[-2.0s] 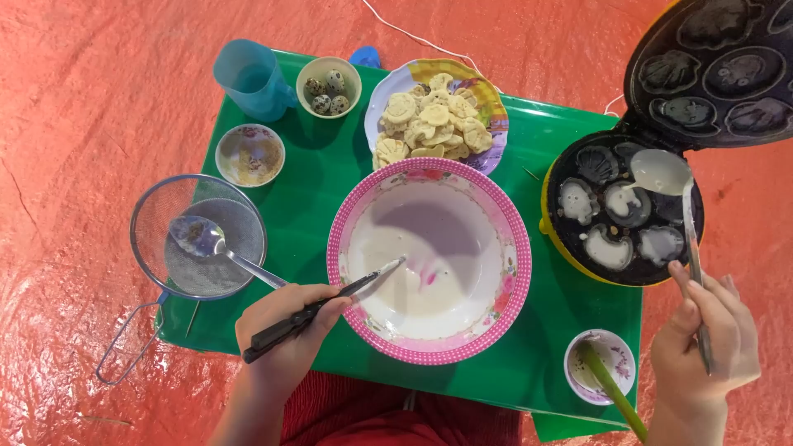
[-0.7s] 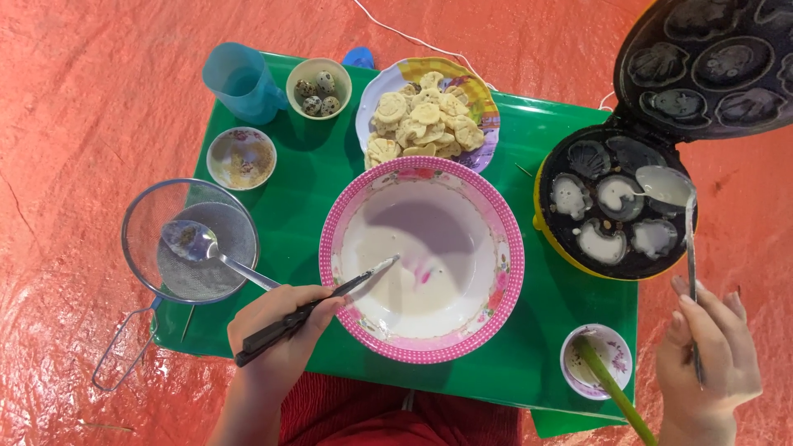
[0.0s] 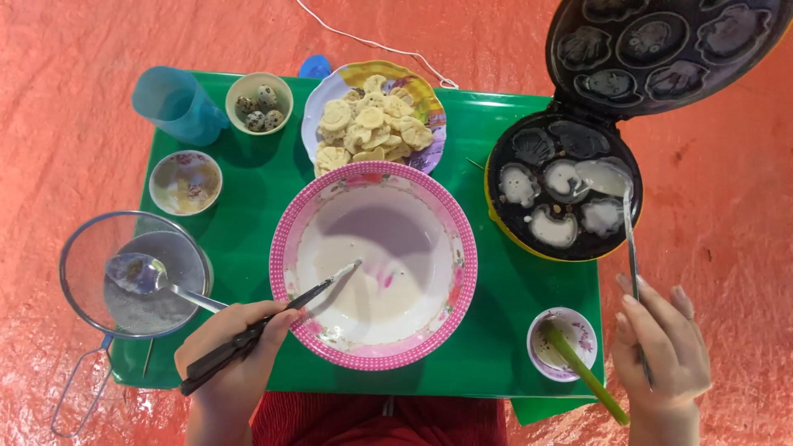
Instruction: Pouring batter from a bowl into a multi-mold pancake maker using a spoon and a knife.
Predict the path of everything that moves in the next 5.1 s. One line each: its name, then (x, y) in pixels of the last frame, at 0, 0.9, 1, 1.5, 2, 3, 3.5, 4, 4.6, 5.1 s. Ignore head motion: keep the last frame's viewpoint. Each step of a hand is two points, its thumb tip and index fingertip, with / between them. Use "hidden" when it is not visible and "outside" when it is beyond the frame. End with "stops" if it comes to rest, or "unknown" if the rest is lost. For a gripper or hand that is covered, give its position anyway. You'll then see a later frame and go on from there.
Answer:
metal ladle: (631, 248) (618, 244) (619, 242) (619, 236) (622, 234) (461, 317) (482, 286) (601, 261) (642, 241) (634, 231)
right hand: (626, 314)/(626, 303) (617, 301)/(614, 290) (616, 302)/(615, 291) (617, 298)/(616, 286) (623, 297)/(629, 283) (503, 361)/(483, 347) (567, 267)/(543, 286) (700, 298)/(691, 305) (690, 305)/(678, 294) (673, 296)/(665, 282)

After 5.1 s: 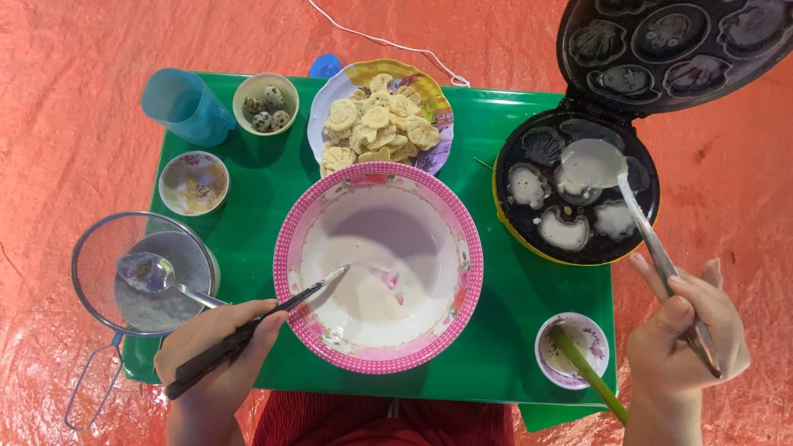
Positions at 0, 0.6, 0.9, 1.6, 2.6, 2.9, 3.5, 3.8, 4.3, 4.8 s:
metal ladle: (647, 232) (661, 245) (665, 244) (668, 242) (653, 235) (644, 237) (641, 245) (636, 251) (629, 247) (628, 246)
right hand: (687, 301)/(679, 286) (708, 320)/(696, 307) (708, 320)/(695, 310) (698, 313)/(693, 301) (657, 307)/(655, 293) (641, 307)/(641, 292) (638, 315)/(637, 298) (633, 323)/(634, 306) (626, 322)/(626, 308) (620, 317)/(622, 303)

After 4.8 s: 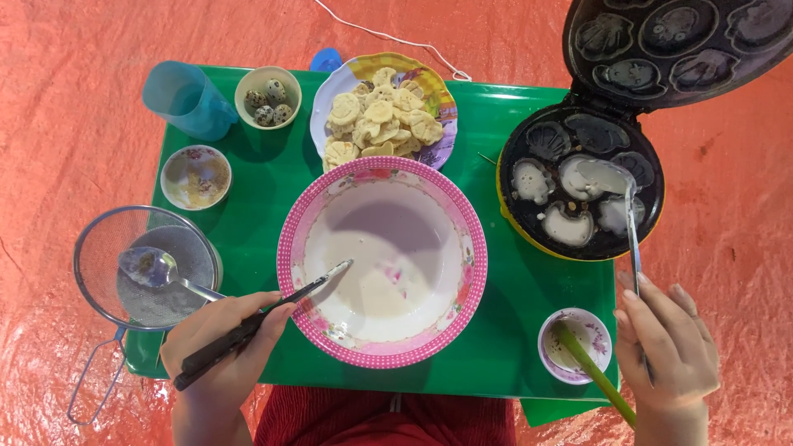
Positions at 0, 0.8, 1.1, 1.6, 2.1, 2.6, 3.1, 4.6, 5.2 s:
metal ladle: (633, 240) (626, 245) (628, 245) (653, 245) (516, 291) (460, 318) (490, 277) (672, 237) (659, 231)
left hand: (288, 308)/(277, 299) (290, 309)/(281, 302) (293, 307)/(282, 303) (290, 310)/(281, 301) (286, 308)/(271, 302) (292, 307)/(282, 307) (276, 311)/(287, 318) (277, 304)/(272, 302) (275, 303)/(267, 302)
right hand: (624, 311)/(627, 298) (621, 315)/(622, 302) (625, 316)/(624, 303) (661, 317)/(657, 306) (606, 351)/(555, 336) (504, 329)/(483, 335) (577, 280)/(553, 295) (691, 300)/(700, 296) (682, 296)/(687, 288)

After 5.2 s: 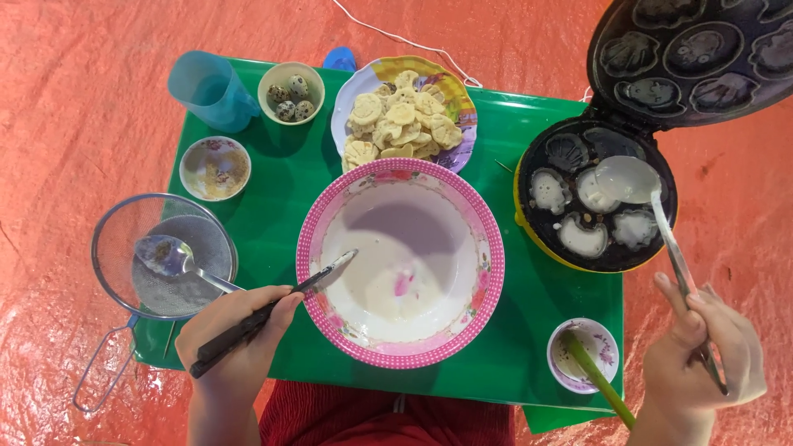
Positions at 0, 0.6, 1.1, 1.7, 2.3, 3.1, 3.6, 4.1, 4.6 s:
metal ladle: (673, 245) (652, 242) (659, 240) (667, 230) (673, 242) (440, 283) (496, 290) (495, 257) (670, 201)
black-handled knife: (276, 310) (272, 310) (275, 310) (277, 310) (275, 309) (282, 297) (277, 300) (304, 311) (304, 306)
left hand: (293, 298)/(285, 296) (290, 299)/(278, 296) (293, 302)/(283, 299) (296, 300)/(287, 299) (293, 301)/(284, 298) (297, 289)/(292, 288) (278, 291)/(281, 291) (299, 299)/(307, 304) (309, 300)/(311, 301)
right hand: (694, 310)/(697, 302) (663, 307)/(665, 295) (683, 300)/(684, 297) (692, 288)/(692, 271) (721, 316)/(726, 313) (486, 319)/(469, 305) (592, 263)/(564, 287) (583, 259)/(552, 272) (744, 229)/(732, 251)

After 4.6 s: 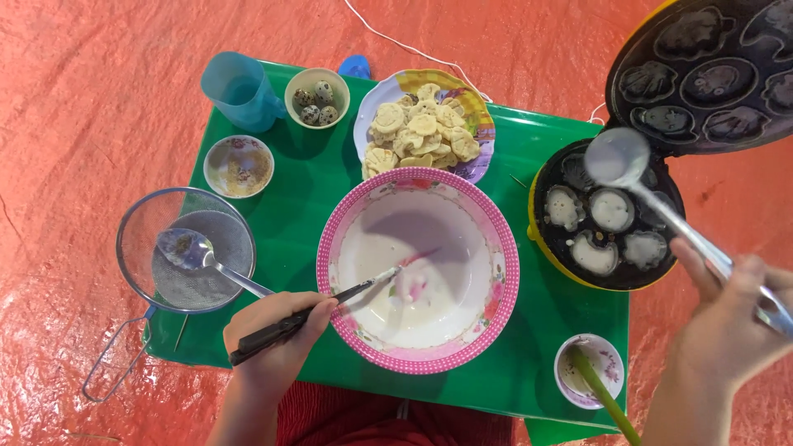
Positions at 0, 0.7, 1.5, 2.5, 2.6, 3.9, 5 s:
metal ladle: (682, 227) (682, 219) (673, 205) (686, 199) (681, 199) (688, 203) (692, 216)
black-handled knife: (322, 308) (309, 309) stops
right hand: (753, 258)/(741, 279) (738, 266)/(730, 269) (733, 250)/(722, 254) (749, 244)/(730, 249) (744, 243)/(726, 247) (745, 251)/(729, 255) (748, 270)/(732, 271)

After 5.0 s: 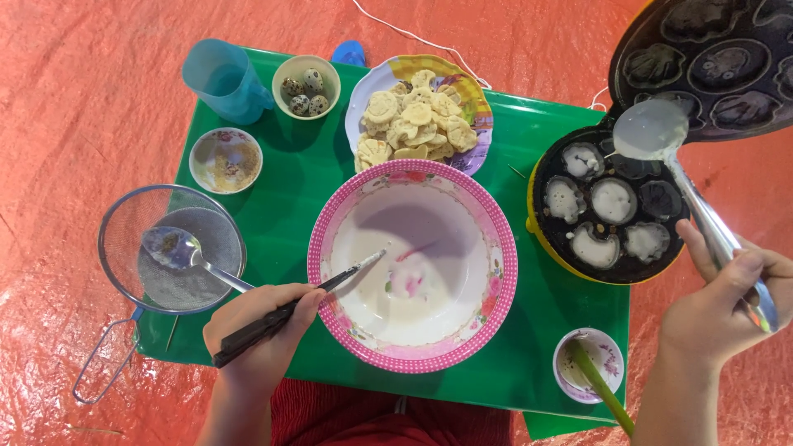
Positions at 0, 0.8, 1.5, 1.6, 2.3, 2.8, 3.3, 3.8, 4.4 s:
metal ladle: (698, 206) (681, 216) (674, 222) (676, 218) (670, 201) (674, 205) (672, 209) (702, 214) (696, 209)
right hand: (754, 261)/(737, 262) (727, 269)/(720, 275) (718, 276)/(710, 275) (718, 273)/(713, 279) (713, 247)/(708, 254) (718, 253)/(711, 256) (715, 254)/(709, 259) (765, 266)/(743, 275) (725, 258)/(721, 252)

